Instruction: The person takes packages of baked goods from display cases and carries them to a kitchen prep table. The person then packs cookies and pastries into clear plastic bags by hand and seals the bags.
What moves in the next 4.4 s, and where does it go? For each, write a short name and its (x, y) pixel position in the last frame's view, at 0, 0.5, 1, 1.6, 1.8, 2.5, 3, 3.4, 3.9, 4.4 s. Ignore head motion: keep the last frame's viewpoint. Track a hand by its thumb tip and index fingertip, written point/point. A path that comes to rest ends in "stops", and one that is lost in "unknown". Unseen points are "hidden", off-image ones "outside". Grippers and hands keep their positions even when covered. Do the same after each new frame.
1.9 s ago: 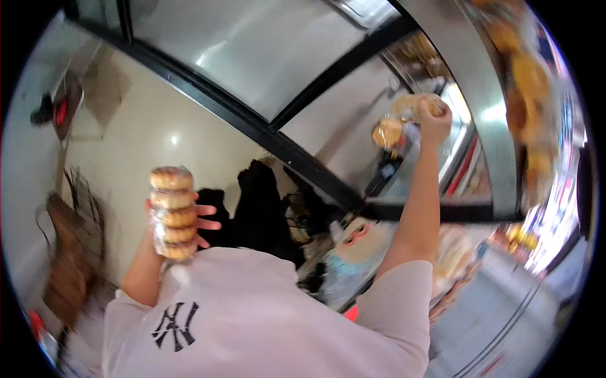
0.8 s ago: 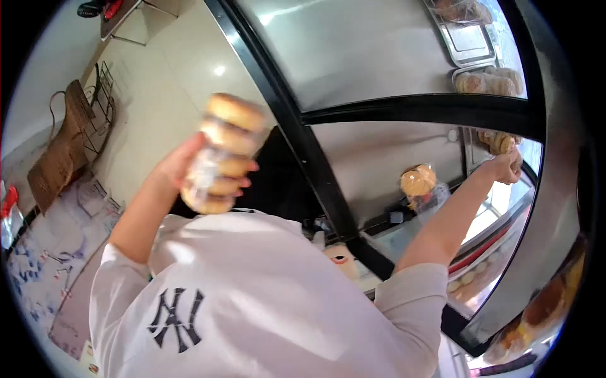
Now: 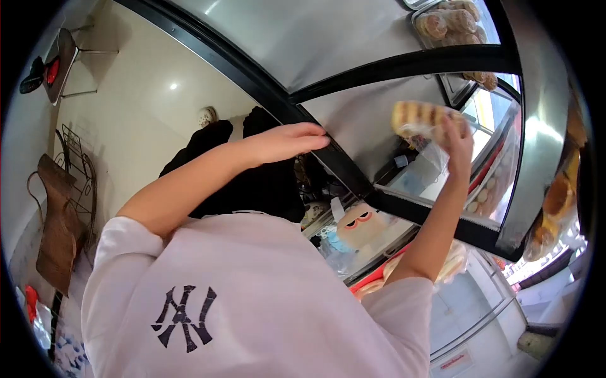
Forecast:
large clear plastic bag: hidden hidden hidden (253, 339) (253, 339) (233, 365) (223, 359) (208, 365) (222, 366) (231, 371)
left hand: (325, 141)/(324, 132) (238, 114)/(235, 112) (199, 115)/(201, 112) (176, 143)/(185, 131) (197, 180)/(207, 166) (226, 327)/(224, 317) (243, 358)/(239, 359) (221, 366)/(222, 364) (232, 370)/(231, 369) (235, 377)/(234, 377)
right hand: (444, 118)/(450, 114) (482, 82)/(483, 88) (479, 80)/(493, 102) (241, 260)/(266, 272) (241, 306)/(252, 323) (222, 365)/(224, 364) (189, 354)/(187, 353) (198, 365)/(197, 368) (231, 371)/(235, 369) (229, 368)/(228, 367)

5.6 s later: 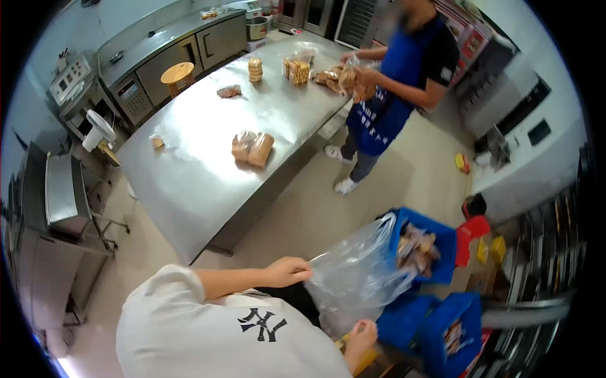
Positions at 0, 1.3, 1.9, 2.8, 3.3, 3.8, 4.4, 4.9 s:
large clear plastic bag: (358, 279) (277, 123) (249, 112) (253, 120) stops
left hand: (310, 277)/(309, 275) (235, 97)/(229, 100) (291, 119)/(274, 111) (294, 135)/(278, 133) (295, 131)/(281, 122) (305, 119)/(297, 107) (305, 115)/(297, 105) (301, 113)/(289, 101)
right hand: (359, 323)/(362, 324) (313, 82)/(311, 77) (273, 98)/(268, 93) (286, 112)/(274, 102) (294, 109)/(281, 95) (310, 98)/(305, 89) (303, 78)/(300, 74) (304, 84)/(301, 77)

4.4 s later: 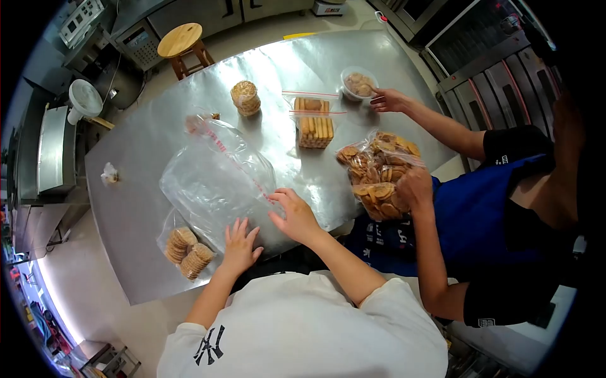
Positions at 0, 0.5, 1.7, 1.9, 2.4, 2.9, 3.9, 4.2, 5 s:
large clear plastic bag: (218, 180) (218, 180) (213, 188) (220, 192) (278, 184) (276, 192) (177, 300) (174, 347) (176, 360)
small zip bag of brown cookies: (201, 124) (201, 124) (201, 124) (201, 124) (201, 124) (201, 124) (155, 309) (186, 359) (164, 349)
left hand: (260, 251)/(257, 229) (258, 244)/(248, 218) (228, 260)/(221, 240) (219, 250)/(209, 235) (252, 231)/(229, 223) (266, 254)/(258, 254) (178, 361)/(159, 358) outside (152, 364)/(153, 369)
right hand: (273, 214)/(273, 198) (279, 210)/(283, 190) (231, 236)/(236, 232) (242, 232)/(249, 237) (321, 219)/(334, 219) (205, 121)/(211, 101) (180, 355)/(176, 356) (183, 375)/(178, 373) (165, 239)/(172, 228)

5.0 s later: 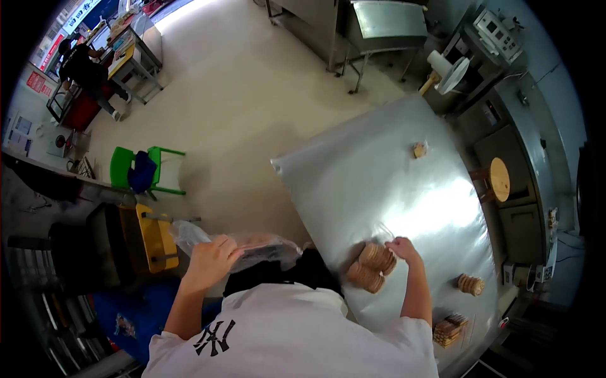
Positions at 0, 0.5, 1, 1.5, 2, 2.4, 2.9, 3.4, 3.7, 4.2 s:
large clear plastic bag: (223, 248) (183, 169) (193, 95) (252, 19) outside (402, 21) (440, 74) (449, 79) stops
small zip bag of brown cookies: (254, 250) (199, 179) (223, 94) (286, 31) (363, 24) (401, 47) (408, 72) (418, 72) (417, 70) (429, 74)
zip bag of sesame cookies: (371, 266) (353, 231) (334, 112) (363, 63) (402, 54) (413, 95) (425, 92) (431, 89) stops
left hand: (240, 253)/(230, 252) (187, 178)/(181, 177) (210, 84)/(205, 83) (280, 24)/(276, 22) (358, 21)/(361, 20) (406, 46)/(404, 50) (417, 78)/(417, 83) (422, 71)/(424, 77) (425, 76)/(425, 77) (437, 81)/(435, 80)
right hand: (386, 244)/(393, 248) (372, 228)/(378, 235) (364, 130)/(359, 130) (384, 82)/(378, 76) (412, 57)/(411, 56) (419, 94)/(416, 99) (417, 85)/(412, 85) (423, 77)/(418, 77) (425, 81)/(420, 78) (419, 84)/(413, 79)

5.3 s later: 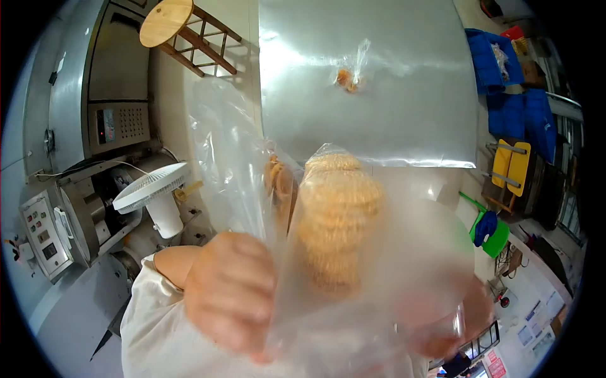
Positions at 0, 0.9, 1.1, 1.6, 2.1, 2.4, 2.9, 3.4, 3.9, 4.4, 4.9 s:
large clear plastic bag: (225, 156) (231, 159) (233, 156) (236, 155) (235, 156) (235, 155) (237, 151) (224, 136) (228, 124) (235, 132) (224, 133)
small zip bag of brown cookies: (278, 187) (279, 157) (279, 153) (283, 154) (283, 152) (283, 153) (281, 152) (281, 158) (281, 140) (268, 130) (256, 129)
zip bag of sesame cookies: (336, 222) (327, 156) (328, 156) (334, 158) (334, 159) (333, 160) (331, 164) (333, 206) (334, 168) (310, 136) (290, 141)
left hand: (283, 334)/(268, 331) (302, 165)/(297, 169) (304, 166)/(297, 169) (311, 172)/(305, 173) (310, 174)/(303, 177) (307, 176)/(301, 178) (302, 185)/(296, 187) (233, 335)/(242, 337) (266, 268)/(257, 265) (289, 159)/(285, 160) (270, 154)/(266, 156)
right hand: (457, 349)/(443, 339) (364, 159)/(366, 169) (362, 158)/(364, 168) (357, 161)/(359, 167) (368, 168)/(370, 170) (369, 170)/(371, 172) (372, 178)/(373, 181) (416, 362)/(421, 352) (419, 254)/(421, 256) (356, 153)/(360, 152) (299, 134)/(299, 128)

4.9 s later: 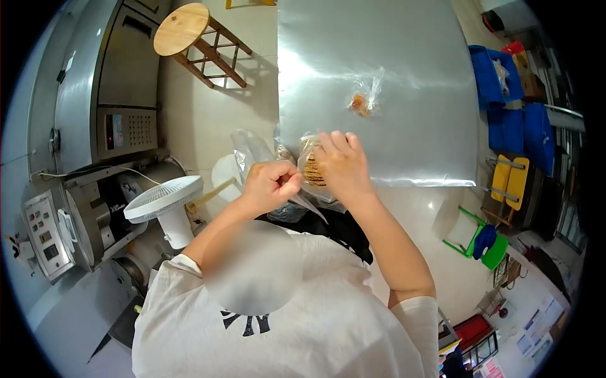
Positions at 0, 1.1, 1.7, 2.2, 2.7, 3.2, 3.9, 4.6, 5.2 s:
large clear plastic bag: (254, 156) (240, 156) (246, 157) (246, 159) (245, 159) (245, 169) (257, 157) (312, 119) (282, 118)
small zip bag of brown cookies: (284, 154) (265, 154) (273, 155) (274, 157) (272, 157) (275, 171) hidden hidden (308, 139)
zip bag of sesame cookies: (315, 167) (305, 166) (313, 166) (313, 165) (313, 166) (308, 166) (314, 185) (367, 187) (341, 180)
single round sesame cookie: hidden (319, 153) (367, 377) (370, 377) (323, 173) (318, 177) (333, 171) hidden hidden
left hand: (297, 178)/(293, 180) (288, 175)/(284, 178) (290, 178)/(285, 181) (291, 180)/(286, 182) (293, 182)/(287, 185) (311, 206)/(304, 191) (308, 181)/(314, 176) (363, 188)/(379, 178) (313, 176)/(324, 155)
right hand: (323, 160)/(323, 155) (340, 161)/(345, 151) outside outside/(432, 348) (335, 181)/(343, 174) (322, 181)/(326, 171) (334, 182)/(325, 166) (374, 191)/(368, 195) (365, 188)/(356, 182)

